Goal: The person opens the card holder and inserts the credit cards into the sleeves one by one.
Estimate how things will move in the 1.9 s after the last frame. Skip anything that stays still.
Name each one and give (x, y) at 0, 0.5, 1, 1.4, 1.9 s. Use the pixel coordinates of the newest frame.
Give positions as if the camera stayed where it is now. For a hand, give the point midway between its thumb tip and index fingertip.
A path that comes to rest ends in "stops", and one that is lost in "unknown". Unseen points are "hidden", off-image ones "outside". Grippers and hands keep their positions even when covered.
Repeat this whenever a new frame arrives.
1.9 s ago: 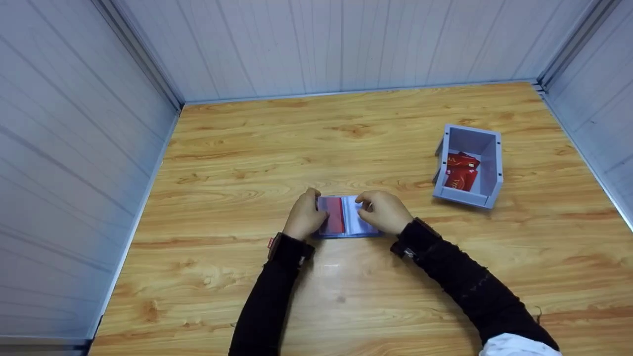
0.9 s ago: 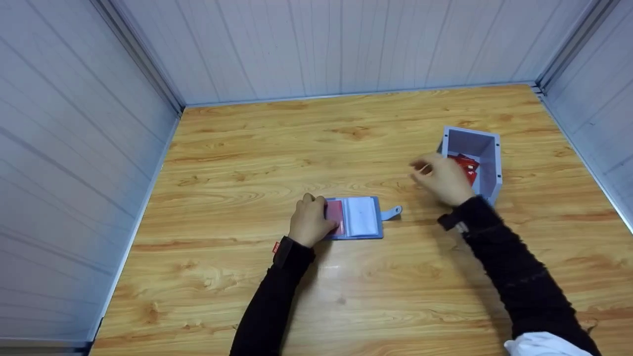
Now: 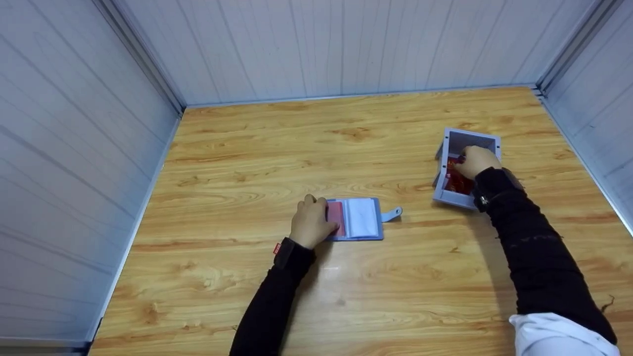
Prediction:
right hand: (455, 160) (455, 169) (454, 167) (457, 167) (469, 162)

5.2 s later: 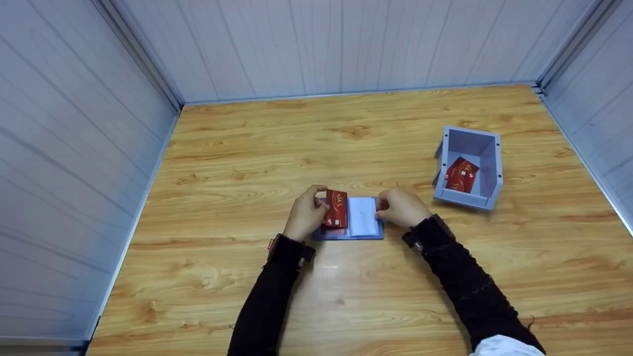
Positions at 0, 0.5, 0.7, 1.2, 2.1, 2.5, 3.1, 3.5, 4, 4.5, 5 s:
red VIP card: (334, 209) (339, 213) (339, 211) (343, 215) (356, 216) (361, 217) stops
left hand: (323, 194) (327, 200) (328, 199) (331, 205) (341, 208) (346, 208) (343, 209) (334, 215) stops
right hand: (374, 213) (374, 214) (374, 214) (374, 214) (374, 213) (374, 214) (374, 213) (374, 213) (392, 191) (456, 156) (461, 172)

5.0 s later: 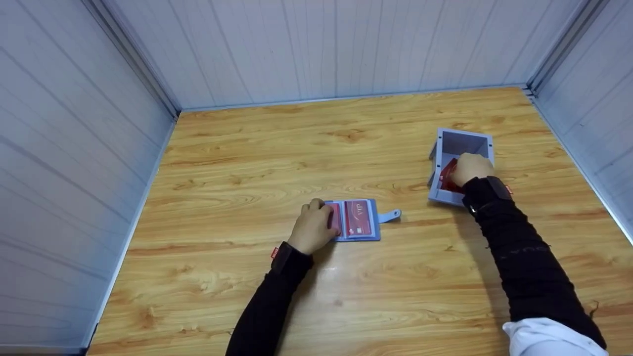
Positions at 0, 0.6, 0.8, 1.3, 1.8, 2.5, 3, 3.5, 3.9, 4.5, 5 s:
red VIP card: (449, 175) (446, 172) (448, 171) (447, 171) (448, 171) (451, 173) (456, 149) (407, 167) (390, 180) (384, 193) (389, 192)
left hand: (332, 219) (332, 218) (332, 219) (332, 221) (332, 221) (331, 220) (332, 220) (332, 220) (332, 222) (333, 217) (355, 215)
right hand: (454, 173) (445, 178) (447, 178) (449, 176) (450, 174) (459, 173) (460, 147) (412, 163) (394, 177) (389, 188) (393, 188)

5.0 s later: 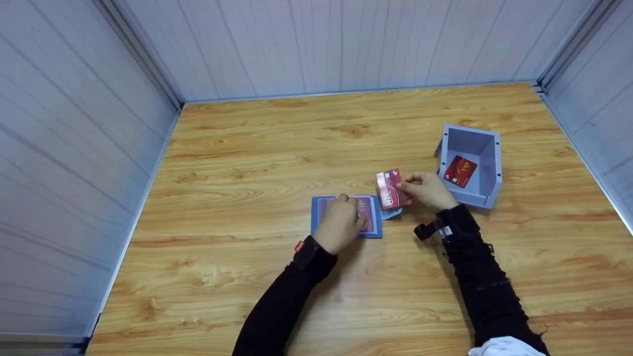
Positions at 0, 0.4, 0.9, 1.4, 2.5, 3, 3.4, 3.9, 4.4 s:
red VIP card: (363, 215) (364, 207) (361, 206) (358, 204) (334, 214) (333, 215) (332, 215) hidden hidden
red VIP card: (392, 189) (393, 187) (392, 188) (394, 185) (360, 200) (359, 209) (356, 212) (353, 213) (347, 213)
left hand: (357, 212) (363, 213) (368, 214) (361, 208) (320, 200) (320, 208) stops
right hand: (396, 185) (397, 184) (396, 184) (399, 180) (364, 196) (363, 203) (360, 206) (356, 206) (352, 206)

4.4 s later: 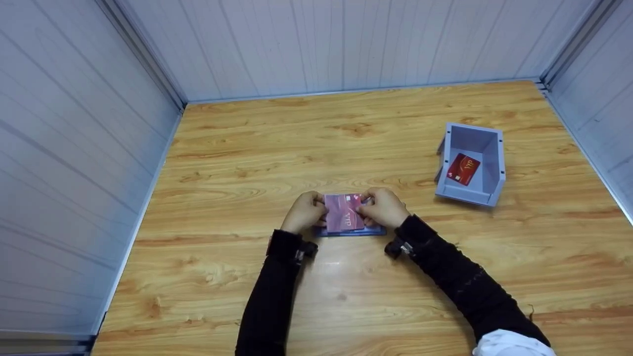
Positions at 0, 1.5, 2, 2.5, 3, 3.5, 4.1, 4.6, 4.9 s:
left hand: (323, 206) (327, 206) (329, 207) (332, 211) (336, 214) stops
right hand: (354, 205) (353, 202) (365, 208) (374, 200) (428, 148) (465, 154) (456, 168) stops

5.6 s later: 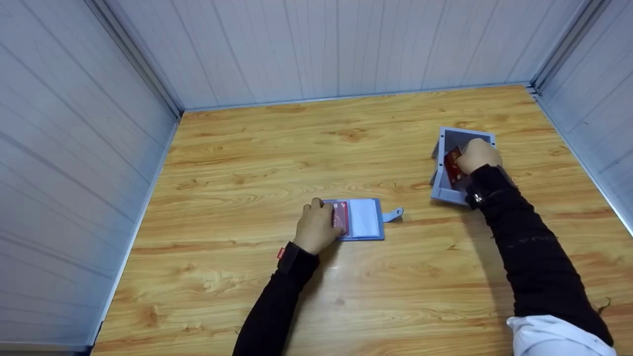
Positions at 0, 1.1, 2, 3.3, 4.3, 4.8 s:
red VIP card: (454, 165) (377, 180) (355, 204) (340, 203) (346, 216) (351, 218)
left hand: (333, 220) (333, 220) (335, 212) (328, 197) (336, 212) (336, 210)
right hand: (462, 158) (383, 176) (360, 199) (374, 206) stops

